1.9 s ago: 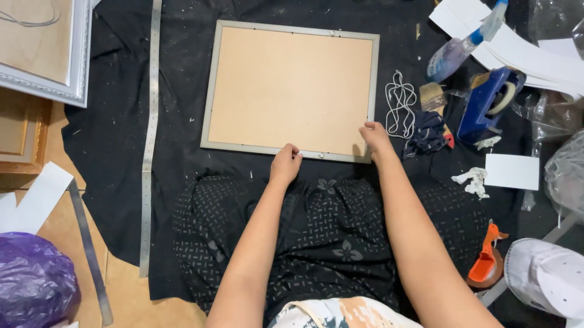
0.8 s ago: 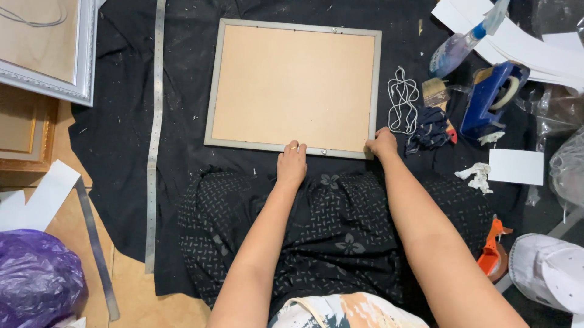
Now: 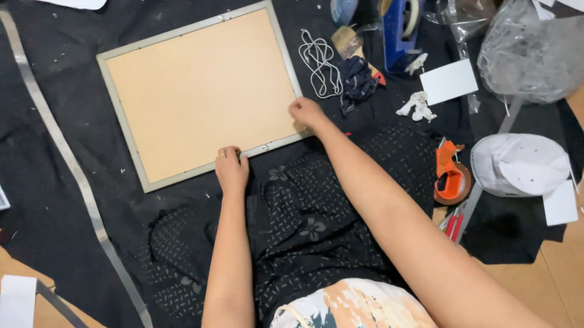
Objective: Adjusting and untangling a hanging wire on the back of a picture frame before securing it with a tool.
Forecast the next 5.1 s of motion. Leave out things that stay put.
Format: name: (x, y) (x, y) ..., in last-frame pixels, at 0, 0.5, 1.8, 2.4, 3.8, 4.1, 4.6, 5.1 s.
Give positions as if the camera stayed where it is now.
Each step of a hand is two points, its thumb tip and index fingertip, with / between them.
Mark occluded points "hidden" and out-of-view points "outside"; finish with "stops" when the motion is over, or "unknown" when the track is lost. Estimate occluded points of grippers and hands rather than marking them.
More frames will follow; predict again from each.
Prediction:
red utility knife: (454, 226) (454, 226) (454, 226) (452, 208) (316, 91) (322, 94) (295, 125) (293, 114)
left hand: (244, 156)/(237, 152) (245, 155)/(238, 153) (439, 201)/(434, 203) (438, 202)/(434, 203) (331, 142)/(333, 136) (347, 144)/(350, 140) (287, 127)/(280, 119) (271, 156)/(259, 138)
right hand: (290, 109)/(290, 108) (263, 161)/(264, 157) (452, 219)/(458, 220) (451, 203)/(446, 197) (315, 86)/(313, 87) (320, 85)/(316, 86) (284, 118)/(287, 120) (285, 116)/(294, 106)

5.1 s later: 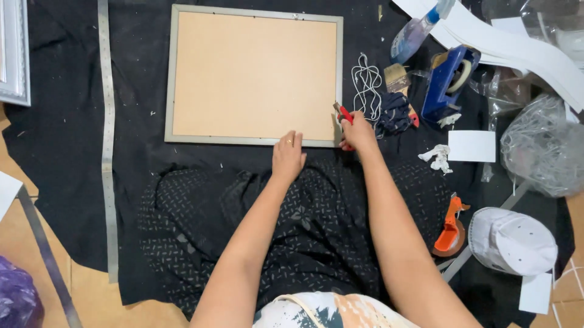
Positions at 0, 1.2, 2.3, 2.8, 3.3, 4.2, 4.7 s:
red utility knife: (346, 123) (342, 139) (345, 138) (344, 141) (350, 138) (347, 141) (352, 140)
right hand: (334, 123)/(343, 118) (337, 138)/(340, 125) (343, 138)/(345, 125) (342, 142)/(343, 127) (349, 133)/(350, 126) (344, 129)/(350, 128) (351, 127)/(349, 129)

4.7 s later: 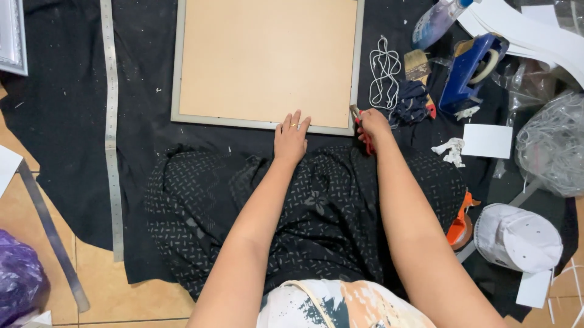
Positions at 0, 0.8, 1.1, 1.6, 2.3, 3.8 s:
red utility knife: (362, 128) (362, 126) (359, 125) (359, 125) (359, 126) (363, 114)
left hand: (305, 142)/(308, 119) (335, 129)/(342, 122) (344, 128)/(345, 128) (349, 129)/(349, 129) (346, 131)/(344, 130) (347, 122)/(351, 117)
right hand: (362, 115)/(360, 117) (363, 119)/(360, 125) (362, 119)/(357, 127) (362, 121)/(359, 129) (361, 120)/(357, 125) (340, 103)/(337, 98)

